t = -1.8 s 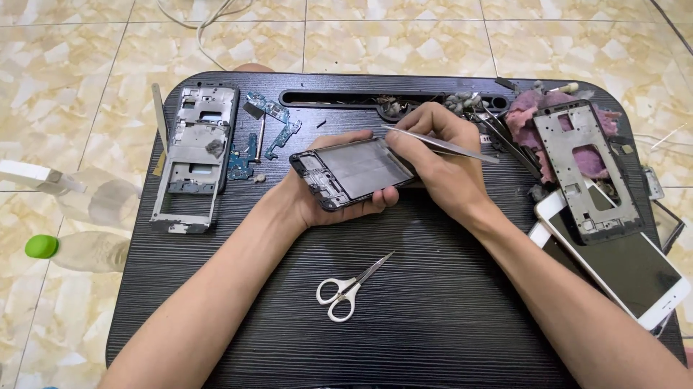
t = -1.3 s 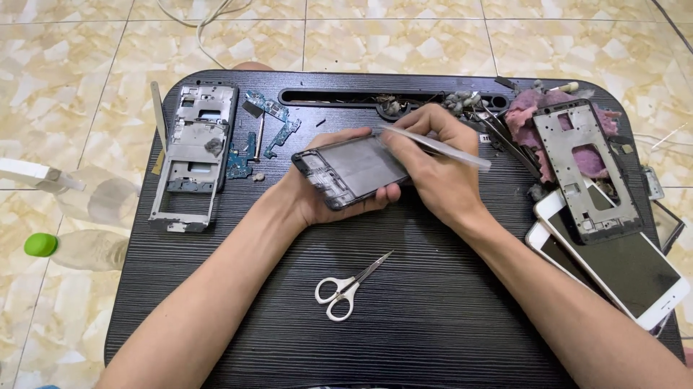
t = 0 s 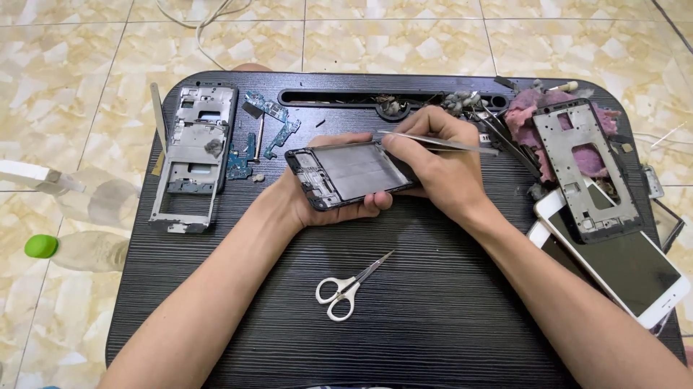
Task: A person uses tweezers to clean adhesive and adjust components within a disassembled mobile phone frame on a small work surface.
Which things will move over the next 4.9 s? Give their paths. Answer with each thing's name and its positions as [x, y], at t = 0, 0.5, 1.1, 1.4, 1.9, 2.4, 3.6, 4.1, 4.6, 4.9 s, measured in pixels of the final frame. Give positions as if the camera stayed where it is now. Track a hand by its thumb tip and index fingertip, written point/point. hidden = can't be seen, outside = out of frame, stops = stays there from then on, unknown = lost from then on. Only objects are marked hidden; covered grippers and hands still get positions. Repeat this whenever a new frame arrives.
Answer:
black phone frame with solid metal plate: [351, 172] [350, 168] [354, 170] [346, 166] [359, 134] [363, 134] [361, 127] stops
silver metal tweezers: [436, 142] [443, 138] [453, 133] [432, 147] [447, 141] [447, 138] [441, 144] [446, 138] stops
left hand: [368, 135]/[398, 150] [368, 132]/[399, 152] [371, 130]/[400, 158] [359, 124]/[391, 148] [293, 95]/[378, 104] [396, 166]/[383, 114] [408, 164]/[382, 115] [412, 164]/[388, 119] [398, 158]/[377, 119] [396, 162]/[380, 118]
right hand: [389, 138]/[406, 148] [393, 132]/[411, 144] [407, 119]/[422, 132] [384, 141]/[399, 145] [410, 123]/[423, 135] [408, 121]/[422, 134] [399, 130]/[410, 141] stops

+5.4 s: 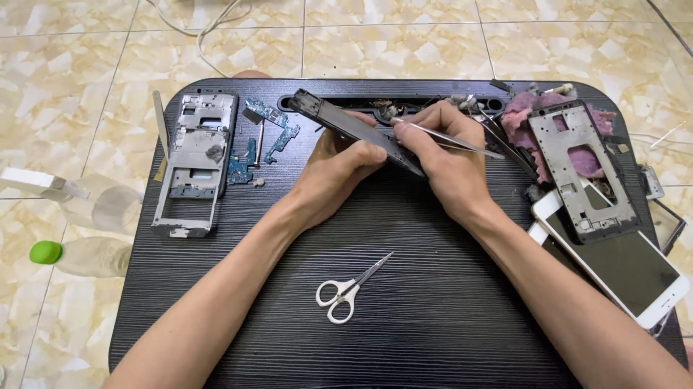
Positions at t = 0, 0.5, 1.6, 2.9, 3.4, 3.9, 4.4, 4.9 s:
silver metal tweezers: [445, 137] [461, 131] [445, 134] [462, 131] [446, 134] [446, 133] [449, 133] [457, 130]
right hand: [399, 127]/[414, 140] [408, 117]/[416, 136] [399, 128]/[412, 138] [407, 117]/[419, 118] [401, 123]/[415, 122] [397, 127]/[409, 123] [400, 124]/[415, 122] [407, 116]/[418, 115]

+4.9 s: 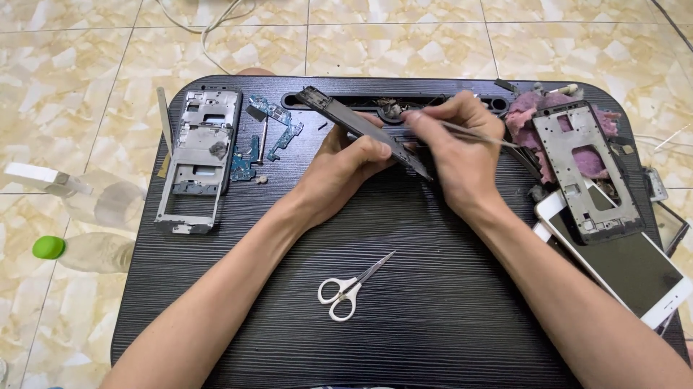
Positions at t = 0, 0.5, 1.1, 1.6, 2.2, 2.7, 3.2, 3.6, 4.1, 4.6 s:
black phone frame with solid metal plate: [362, 130] [363, 129] [364, 130] [362, 126] [358, 114] [369, 101] [375, 101] stops
silver metal tweezers: [461, 130] [451, 134] [448, 133] [455, 132] [467, 127] [459, 134] [443, 150] [441, 154] stops
left hand: [397, 146]/[387, 121] [402, 150]/[389, 119] [401, 147]/[387, 118] [390, 137]/[387, 116] [376, 124]/[397, 104] [360, 97]/[390, 116] [355, 94]/[398, 116] [359, 98]/[403, 110] stops
right hand: [411, 115]/[422, 114] [402, 124]/[415, 123] [402, 127]/[416, 124] [402, 122]/[416, 122] [417, 110]/[431, 111] [413, 127]/[424, 121] [404, 143]/[416, 137] [400, 147]/[412, 147] [397, 148]/[414, 151] [399, 147]/[416, 152]

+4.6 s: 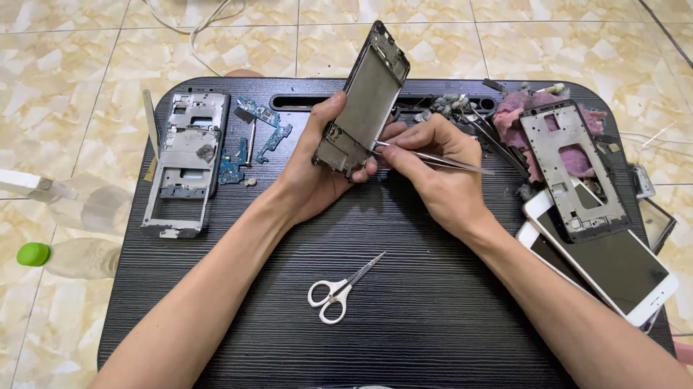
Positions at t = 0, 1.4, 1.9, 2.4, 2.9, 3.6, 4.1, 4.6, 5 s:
left hand: [341, 96]/[391, 110] [335, 90]/[396, 117] [337, 88]/[396, 114] [342, 95]/[401, 125] [335, 92]/[398, 124] [336, 93]/[398, 125] [332, 90]/[390, 118] stops
right hand: [387, 149]/[404, 154] [388, 151]/[403, 151] [385, 153]/[402, 154] [384, 151]/[403, 157] [386, 150]/[402, 153] [386, 149]/[402, 154] [396, 142]/[406, 137] [379, 154]/[386, 147] [381, 155]/[390, 151]

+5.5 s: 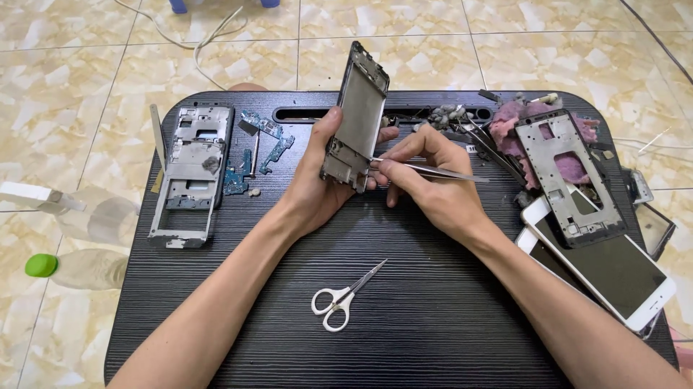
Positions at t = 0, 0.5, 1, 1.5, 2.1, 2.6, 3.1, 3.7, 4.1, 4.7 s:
left hand: [330, 107]/[388, 124] [331, 118]/[385, 134] [330, 114]/[382, 130] [338, 112]/[382, 121] [337, 124]/[387, 122] [335, 121]/[384, 119] [332, 117]/[380, 121] [332, 113]/[383, 121] [326, 111]/[383, 122] [334, 110]/[389, 126]
right hand: [382, 165]/[391, 160] [378, 169]/[385, 168] [379, 170]/[386, 167] [398, 156]/[400, 147] [384, 165]/[393, 155] [383, 165]/[392, 159] [384, 165]/[394, 162] [382, 165]/[395, 161] [382, 163]/[391, 156] [393, 152]/[403, 147]

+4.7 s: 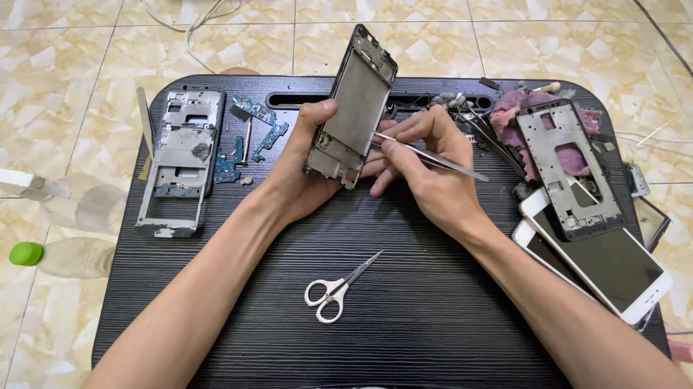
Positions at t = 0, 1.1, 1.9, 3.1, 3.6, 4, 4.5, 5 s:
right hand: [392, 140]/[402, 136] [384, 151]/[393, 145] [381, 151]/[393, 145] [374, 154]/[392, 151] [386, 143]/[402, 141] [380, 152]/[396, 146] stops

